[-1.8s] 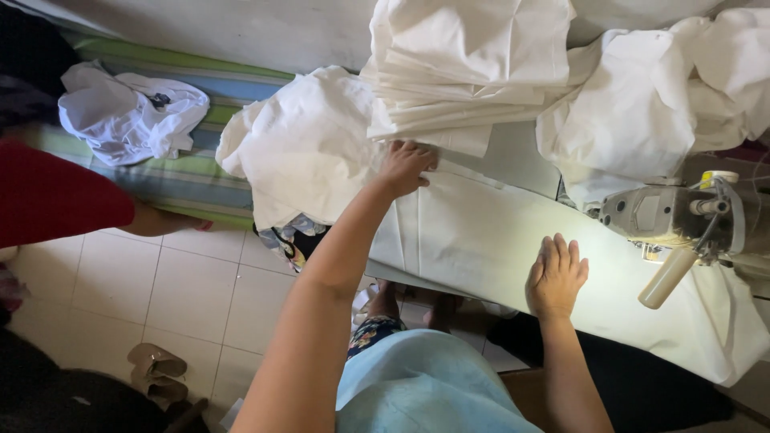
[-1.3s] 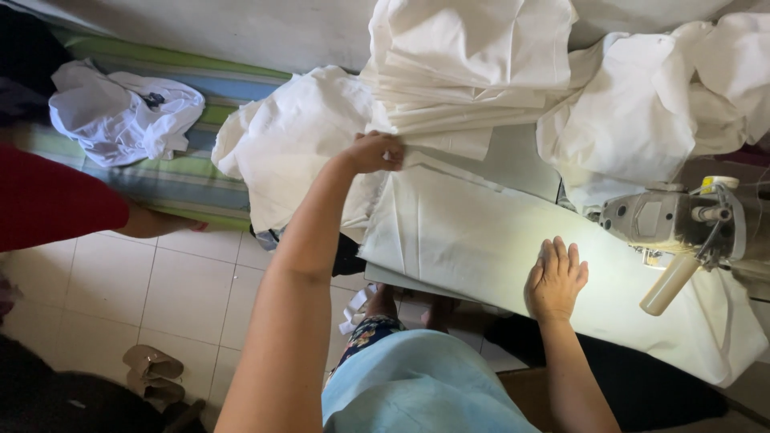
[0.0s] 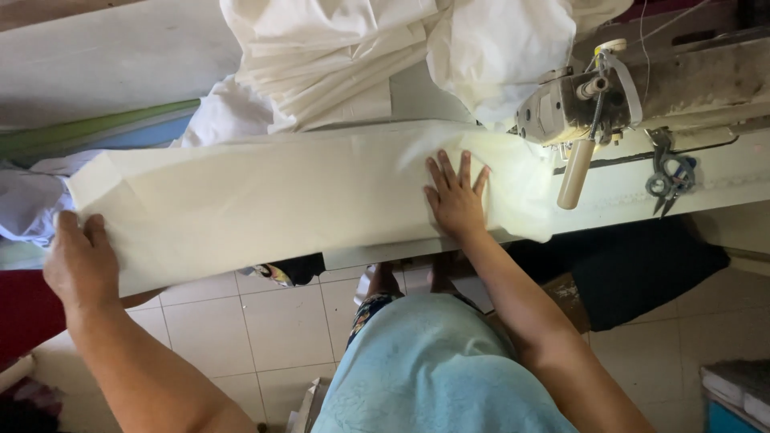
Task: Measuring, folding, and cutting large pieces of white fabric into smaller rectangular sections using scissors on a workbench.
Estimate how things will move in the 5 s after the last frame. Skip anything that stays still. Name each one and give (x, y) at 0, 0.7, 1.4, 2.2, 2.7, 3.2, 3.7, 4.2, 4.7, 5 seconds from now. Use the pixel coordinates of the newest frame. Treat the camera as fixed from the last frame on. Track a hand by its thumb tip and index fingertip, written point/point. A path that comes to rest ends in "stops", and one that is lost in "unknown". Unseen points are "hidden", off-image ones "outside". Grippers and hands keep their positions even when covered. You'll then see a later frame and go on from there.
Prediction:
long white fabric piece: (313, 198) (436, 196) (432, 190) (428, 187) (429, 183) (418, 179) (419, 181) (414, 177) (421, 176) (424, 184)
left hand: (89, 219)/(78, 225) (473, 293)/(482, 289) (402, 273)/(418, 254) (405, 277)/(413, 260) (338, 241)/(342, 219) (328, 235)/(336, 211) (327, 235)/(334, 210) (325, 234)/(331, 210) (321, 226)/(330, 212) (367, 207)/(360, 182)
right hand: (425, 189)/(430, 159) (444, 218)/(456, 194) (458, 226)/(458, 213) (460, 215)/(462, 204) (459, 214)/(462, 207) (457, 206)/(455, 195) (455, 205)/(453, 195) (453, 205)/(452, 195) (457, 205)/(453, 192) (468, 205)/(461, 194)

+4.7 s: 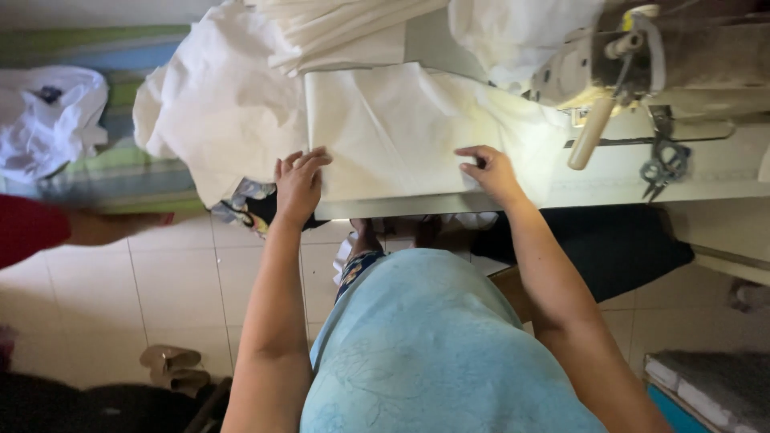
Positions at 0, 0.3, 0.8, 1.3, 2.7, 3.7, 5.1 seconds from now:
long white fabric piece: (427, 135) (438, 140) (446, 147) (458, 149) (462, 161) (441, 146) (394, 148)
large metal scissors: (663, 170) (663, 170) (663, 170) (663, 170) (673, 155) (549, 258) (444, 253)
left hand: (318, 175)/(329, 162) (369, 160)/(364, 134) (357, 181)/(353, 153) (337, 219)/(314, 179) (403, 173)/(402, 143) (409, 171)/(421, 146) (431, 215)/(437, 174)
right hand: (460, 169)/(457, 155) (469, 172)/(464, 159) (521, 158)/(529, 134) (478, 197)/(477, 199) (658, 164)/(664, 154) (537, 295)/(535, 295) (432, 287)/(435, 289)

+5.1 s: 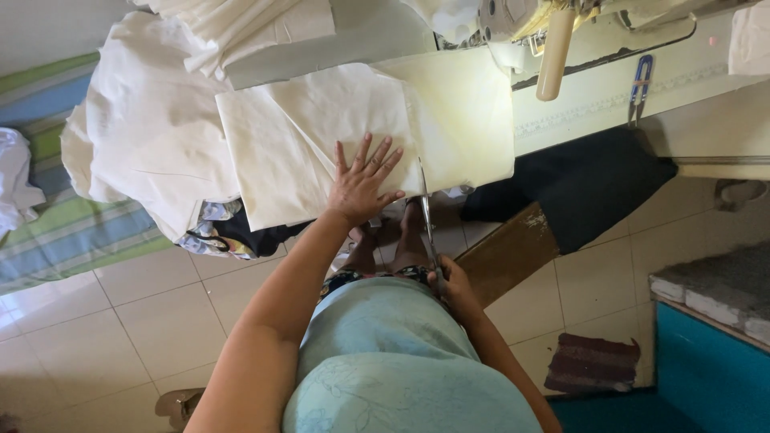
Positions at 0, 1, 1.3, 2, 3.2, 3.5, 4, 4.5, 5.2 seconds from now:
long white fabric piece: (367, 135) (367, 135) (367, 135) (367, 135) (367, 135) (367, 135) (408, 82) (394, 74) (390, 93)
large metal scissors: (430, 231) (420, 202) (418, 184) (410, 156) (523, 216) (518, 199) (476, 203) (482, 223) (463, 211)
white fabric offcut: hidden hidden hidden (456, 119) outside outside hidden hidden hidden
left hand: (406, 194)/(403, 150) (404, 193)/(394, 145) (402, 193)/(393, 147) (390, 110)/(382, 75) outside (358, 58)/(325, 26) (420, 126)/(424, 95) (408, 120)/(400, 87) (410, 140)/(405, 107)
right hand: (426, 270)/(430, 270) (410, 233)/(427, 248) (412, 214)/(425, 230) (402, 195)/(421, 207) (496, 259)/(511, 268) (494, 248)/(505, 251) (473, 252)/(482, 248) (486, 265)/(490, 264) (463, 244)/(472, 251)

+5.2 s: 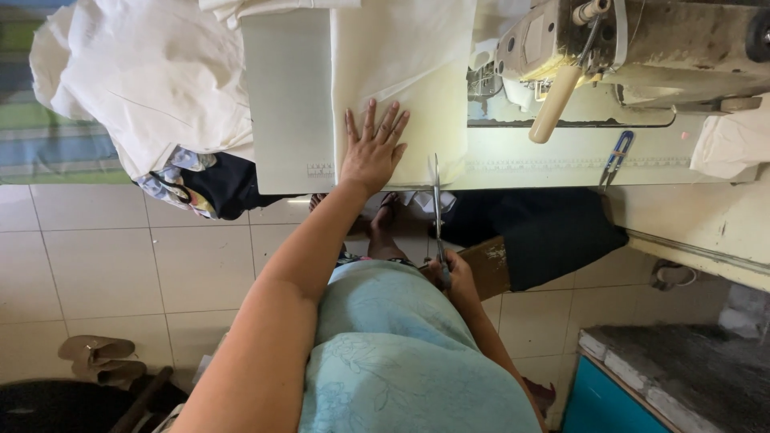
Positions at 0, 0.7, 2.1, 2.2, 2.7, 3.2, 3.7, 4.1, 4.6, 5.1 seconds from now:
long white fabric piece: (401, 94) (399, 100) (395, 96) (396, 97) (393, 102) (391, 106) (392, 113) (387, 118) (388, 128) (387, 139)
large metal scissors: (438, 225) (437, 223) (439, 228) (439, 221) (436, 218) (434, 210) (434, 203) (432, 207) (432, 206) (430, 201)
left hand: (406, 145)/(409, 112) (419, 184)/(415, 133) (426, 185)/(417, 129) (425, 191)/(416, 134) unknown
right hand: (428, 257)/(435, 265) (422, 256)/(429, 262) (424, 264)/(436, 271) (425, 255)/(436, 263) (425, 256)/(433, 263) (421, 247)/(433, 255) (420, 237)/(431, 247) (419, 241)/(429, 252) (415, 239)/(427, 250) (413, 235)/(426, 248)

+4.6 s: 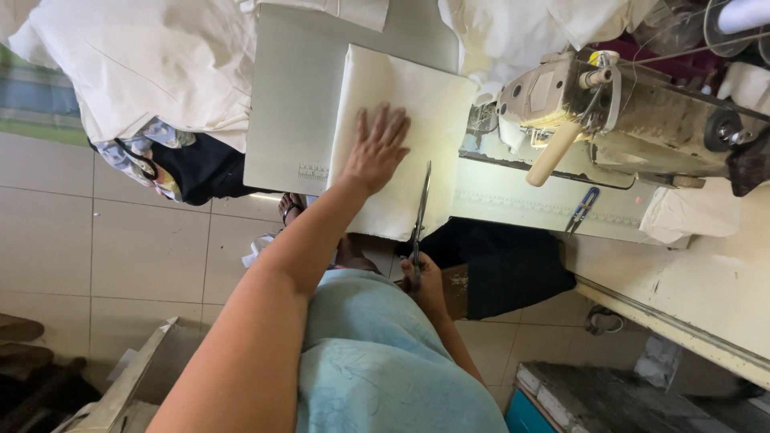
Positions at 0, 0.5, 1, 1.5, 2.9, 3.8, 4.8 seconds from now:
long white fabric piece: (399, 144) (396, 155) (396, 152) (393, 152) (379, 153) (399, 132) (385, 132)
large metal scissors: (419, 226) (418, 221) (420, 217) (419, 210) (469, 253) (456, 265) (425, 248)
left hand: (410, 154)/(411, 128) (407, 166)/(409, 131) (405, 140)/(412, 120) (417, 154)/(417, 115) (414, 171)/(426, 138) (381, 181)/(405, 166) (410, 159)/(427, 133)
right hand: (398, 256)/(407, 268) (397, 251)/(407, 266) (397, 247)/(405, 260) (398, 241)/(406, 256) (435, 271)/(438, 282) (430, 292)/(438, 299) (446, 288)/(411, 287)

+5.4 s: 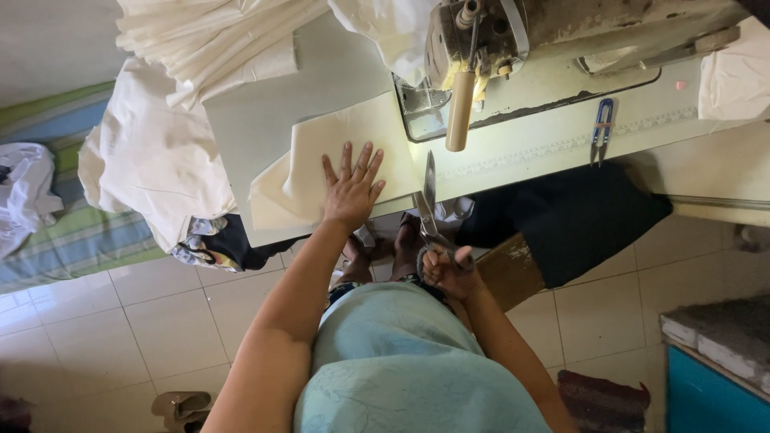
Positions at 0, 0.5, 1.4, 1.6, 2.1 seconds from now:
long white fabric piece: (337, 166) (338, 174) (340, 192) (339, 194) outside
large metal scissors: (432, 223) (428, 218) (431, 201) (433, 199) (556, 199)
left hand: (384, 181)/(382, 152) (392, 197)/(389, 165) (369, 237)/(401, 196) (371, 235)/(395, 197) outside
right hand: (470, 245)/(429, 260) (462, 247)/(426, 261) (454, 228)/(427, 242) (448, 230)/(440, 242) (536, 232)/(540, 238)

